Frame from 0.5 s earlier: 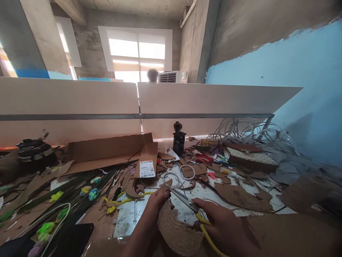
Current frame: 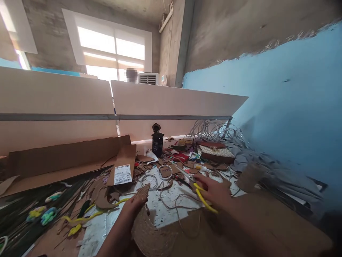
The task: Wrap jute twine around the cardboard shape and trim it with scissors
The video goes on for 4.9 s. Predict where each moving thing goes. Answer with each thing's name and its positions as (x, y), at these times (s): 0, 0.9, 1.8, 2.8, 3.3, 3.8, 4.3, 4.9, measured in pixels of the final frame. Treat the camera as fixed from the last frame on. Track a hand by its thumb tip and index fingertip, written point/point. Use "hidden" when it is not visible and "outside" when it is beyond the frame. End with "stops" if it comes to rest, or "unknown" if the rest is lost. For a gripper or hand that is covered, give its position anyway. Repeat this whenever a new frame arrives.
twine-wrapped cardboard crescent: (146, 235) (143, 235) (151, 178) (145, 177) (148, 187) (150, 193) stops
red and yellow scissors: (197, 187) (211, 188) stops
loose jute twine strand: (184, 211) (184, 211) (184, 211) (175, 221) (173, 211) hidden hidden hidden
right hand: (198, 189)/(192, 177) (156, 207)/(158, 202) (165, 182)/(165, 183) (162, 192)/(162, 188) (158, 196)/(157, 199) (156, 197)/(154, 201) (158, 198)/(158, 202) (158, 199)/(158, 202)

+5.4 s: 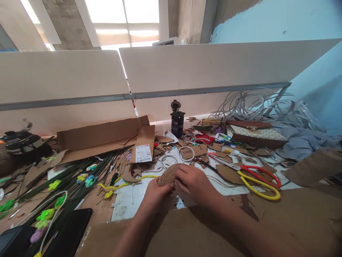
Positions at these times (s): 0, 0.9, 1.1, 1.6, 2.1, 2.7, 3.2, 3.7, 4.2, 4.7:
twine-wrapped cardboard crescent: (168, 175) (169, 173) (168, 173) (170, 175) (173, 178) (171, 173) (172, 179) (166, 186) stops
left hand: (177, 185)/(171, 186) (171, 185)/(169, 186) (172, 184)/(169, 186) (172, 186)/(170, 185) (178, 187)/(173, 181) (174, 184)/(170, 178) (178, 190)/(173, 179) (173, 194)/(171, 180) stops
right hand: (178, 178)/(179, 183) (178, 177)/(179, 179) (178, 177)/(179, 179) (178, 178)/(179, 165) (179, 185)/(175, 173) (178, 181)/(174, 165) (179, 184)/(171, 171) (173, 187)/(173, 189) (176, 187)/(175, 189) (178, 185)/(177, 188)

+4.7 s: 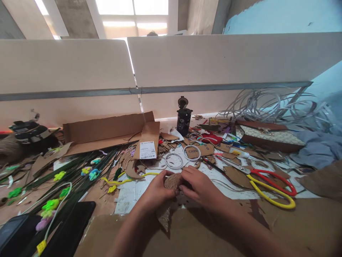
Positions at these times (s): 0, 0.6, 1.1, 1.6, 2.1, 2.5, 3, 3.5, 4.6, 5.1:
left hand: (178, 193)/(177, 178) (178, 192)/(175, 178) (178, 185)/(174, 176) (176, 184)/(173, 174) (177, 182)/(172, 174) (180, 187)/(172, 174) (175, 187)/(174, 175) stops

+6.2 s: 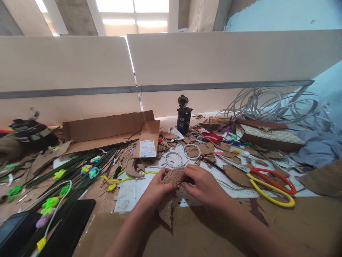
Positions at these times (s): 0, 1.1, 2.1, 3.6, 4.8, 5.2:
twine-wrapped cardboard crescent: (169, 191) (170, 187) (167, 191) (165, 192) (165, 206) (168, 210)
loose jute twine strand: hidden (207, 211) (194, 201) (195, 201) (194, 204) (196, 207)
left hand: (179, 187)/(175, 174) (179, 187)/(175, 177) (176, 179)/(171, 172) (176, 185)/(172, 173) (180, 184)/(176, 177) (184, 189)/(180, 180)
right hand: (186, 183)/(184, 184) (184, 180)/(180, 169) (184, 179)/(184, 180) (183, 177)/(181, 168) (184, 182)/(178, 171) (185, 185)/(178, 175)

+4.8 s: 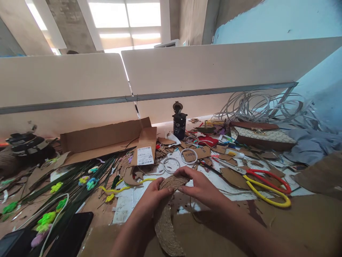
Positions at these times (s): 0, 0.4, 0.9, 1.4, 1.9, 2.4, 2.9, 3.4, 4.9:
twine-wrapped cardboard crescent: (164, 214) (166, 219) (166, 219) (167, 218) (159, 190) (163, 203) (167, 215) (168, 217) (168, 218)
red and yellow scissors: (252, 179) (252, 179) (252, 179) (252, 179) (252, 179) (246, 176) (256, 173) (223, 216) (209, 208)
loose jute twine strand: (192, 210) (194, 213) (191, 208) (194, 214) (193, 201) stops
left hand: (177, 190)/(174, 183) (181, 195)/(177, 186) (179, 195)/(178, 186) (179, 189)/(176, 186) (171, 181)/(169, 177) (172, 180)/(169, 178) (171, 182)/(169, 183) stops
right hand: (181, 188)/(175, 177) (182, 191)/(175, 181) (181, 191)/(174, 179) (181, 189)/(175, 175) (188, 174)/(184, 169) (265, 183)/(252, 171) (262, 176)/(257, 163) (223, 229)/(212, 202) (214, 217)/(205, 196)

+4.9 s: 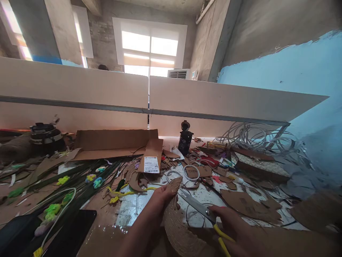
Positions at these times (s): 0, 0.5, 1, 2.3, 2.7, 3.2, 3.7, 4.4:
red and yellow scissors: (213, 221) (213, 221) hidden (209, 220) (209, 222) (209, 223) (221, 221) (239, 190)
left hand: (179, 190)/(177, 191) (179, 190)/(179, 190) (180, 191)/(177, 193) (182, 195)/(183, 192) (181, 195)/(181, 193) (183, 196)/(182, 196) (183, 194)/(181, 194) (185, 202)/(183, 190)

